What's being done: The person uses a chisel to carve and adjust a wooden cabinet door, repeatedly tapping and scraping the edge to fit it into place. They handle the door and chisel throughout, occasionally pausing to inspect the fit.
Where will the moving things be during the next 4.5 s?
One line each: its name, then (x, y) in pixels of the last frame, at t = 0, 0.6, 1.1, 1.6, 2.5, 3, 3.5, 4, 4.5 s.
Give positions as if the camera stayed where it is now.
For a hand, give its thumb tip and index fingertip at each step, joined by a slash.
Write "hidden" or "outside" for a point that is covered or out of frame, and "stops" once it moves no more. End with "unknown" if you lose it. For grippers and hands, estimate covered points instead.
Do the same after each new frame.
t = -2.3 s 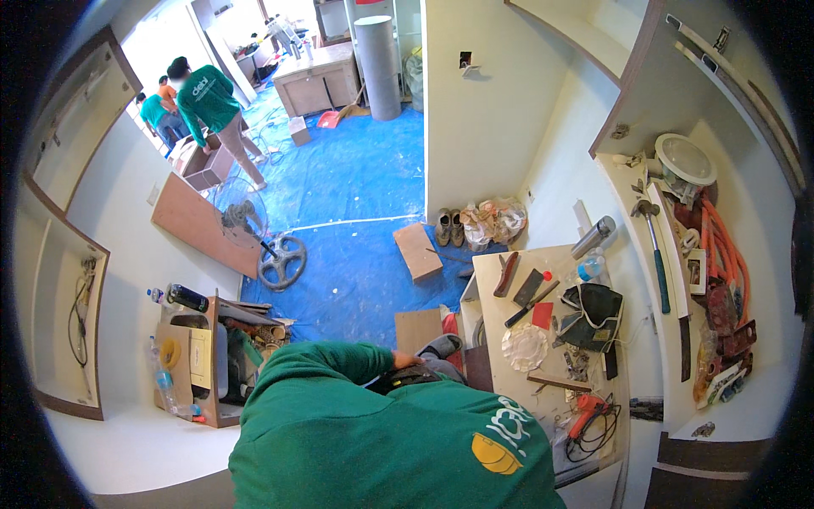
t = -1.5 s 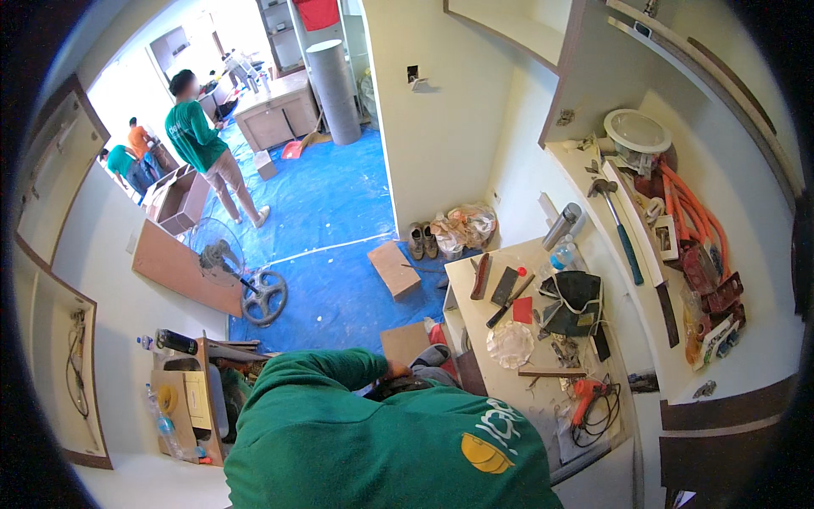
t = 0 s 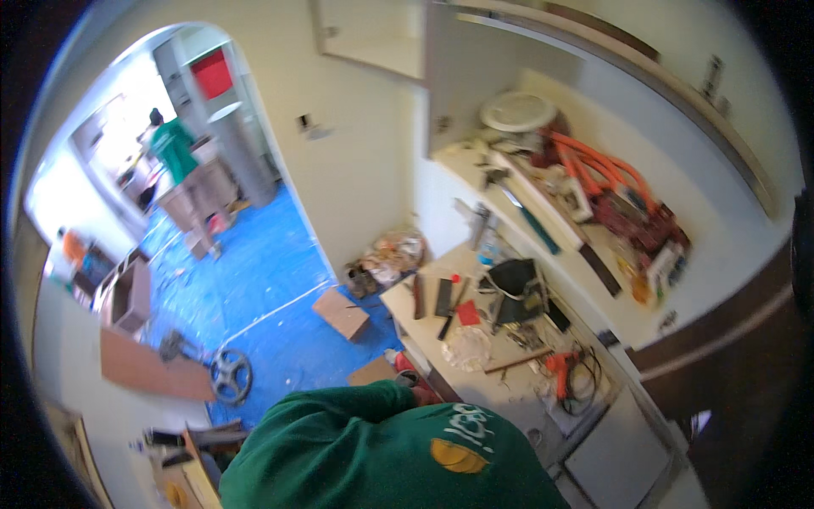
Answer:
wooden-handled chisel: hidden (502, 480) (496, 488) (481, 497) (487, 492) (494, 485) stops
left hand: (433, 414)/(430, 410) (412, 402)/(409, 400) (642, 325)/(645, 318) (709, 289)/(707, 285) (737, 309)/(754, 246) (767, 286)/(776, 215) (771, 287)/(782, 213) (754, 310)/(780, 243) (707, 350)/(736, 288)
right hand: (506, 448)/(516, 443) (484, 495)/(494, 492) (478, 502)/(487, 501) (468, 501)/(469, 502) (467, 499)/(470, 499) (491, 481)/(494, 481) (502, 470)/(505, 471) (498, 472)/(501, 472) (472, 493)/(475, 493)

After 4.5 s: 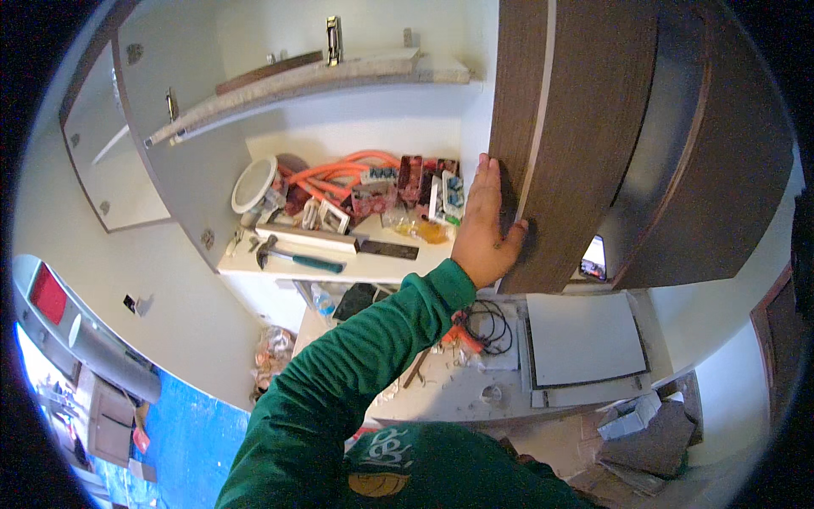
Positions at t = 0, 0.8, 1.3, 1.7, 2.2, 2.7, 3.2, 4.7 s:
wooden-handled chisel: (509, 449) (515, 454) (524, 418) (542, 323) (470, 202) (463, 195) (452, 195) (456, 139)
left hand: (515, 224)/(489, 160) (431, 286)/(428, 295) (394, 240)/(389, 237) (395, 236)/(385, 226) (388, 235)/(378, 225) stops
right hand: (502, 467)/(504, 464) (510, 479)/(514, 472) (513, 428)/(517, 432) (520, 340)/(525, 322) (459, 191)/(463, 185) (436, 179)/(447, 184) (425, 177)/(438, 181) (409, 79)/(439, 97)

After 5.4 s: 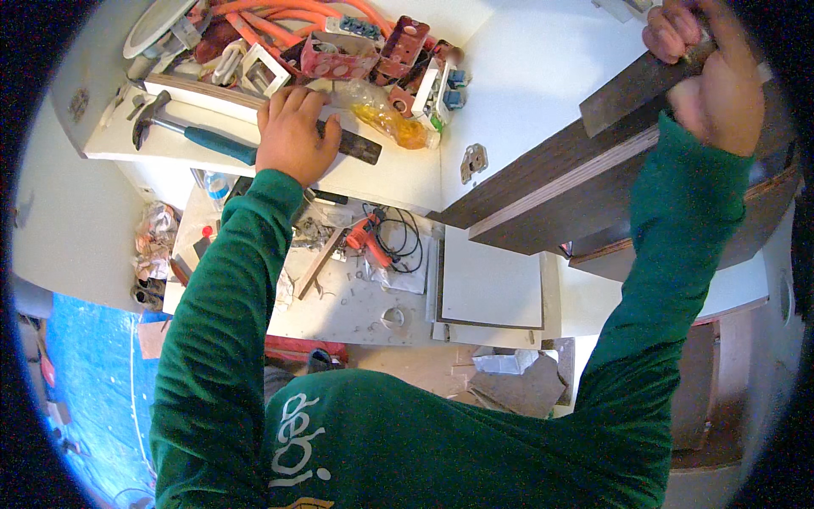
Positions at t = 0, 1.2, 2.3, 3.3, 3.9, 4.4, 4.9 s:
wooden-handled chisel: (668, 66) (650, 78) (630, 91) (643, 84) (634, 87) (642, 85) (636, 92)

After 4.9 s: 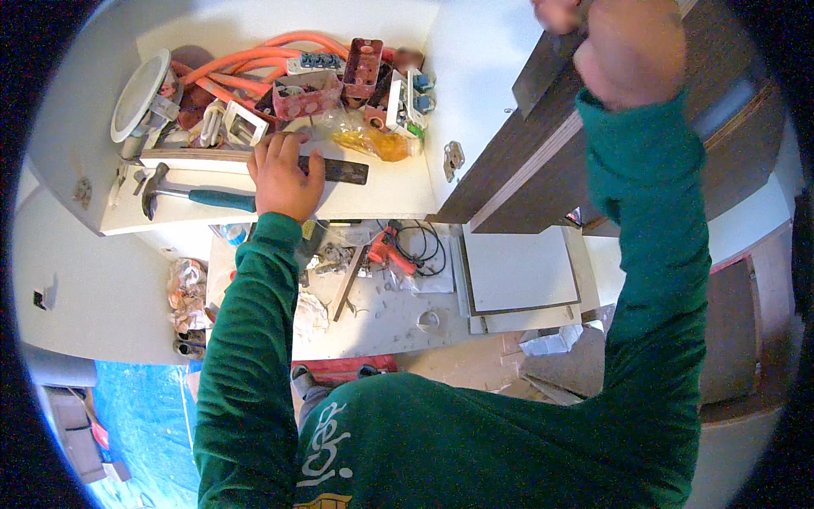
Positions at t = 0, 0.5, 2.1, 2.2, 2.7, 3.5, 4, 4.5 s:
wooden-handled chisel: (555, 53) (560, 42) (558, 39) (564, 32) (562, 32) (561, 33) (562, 36) (552, 40)

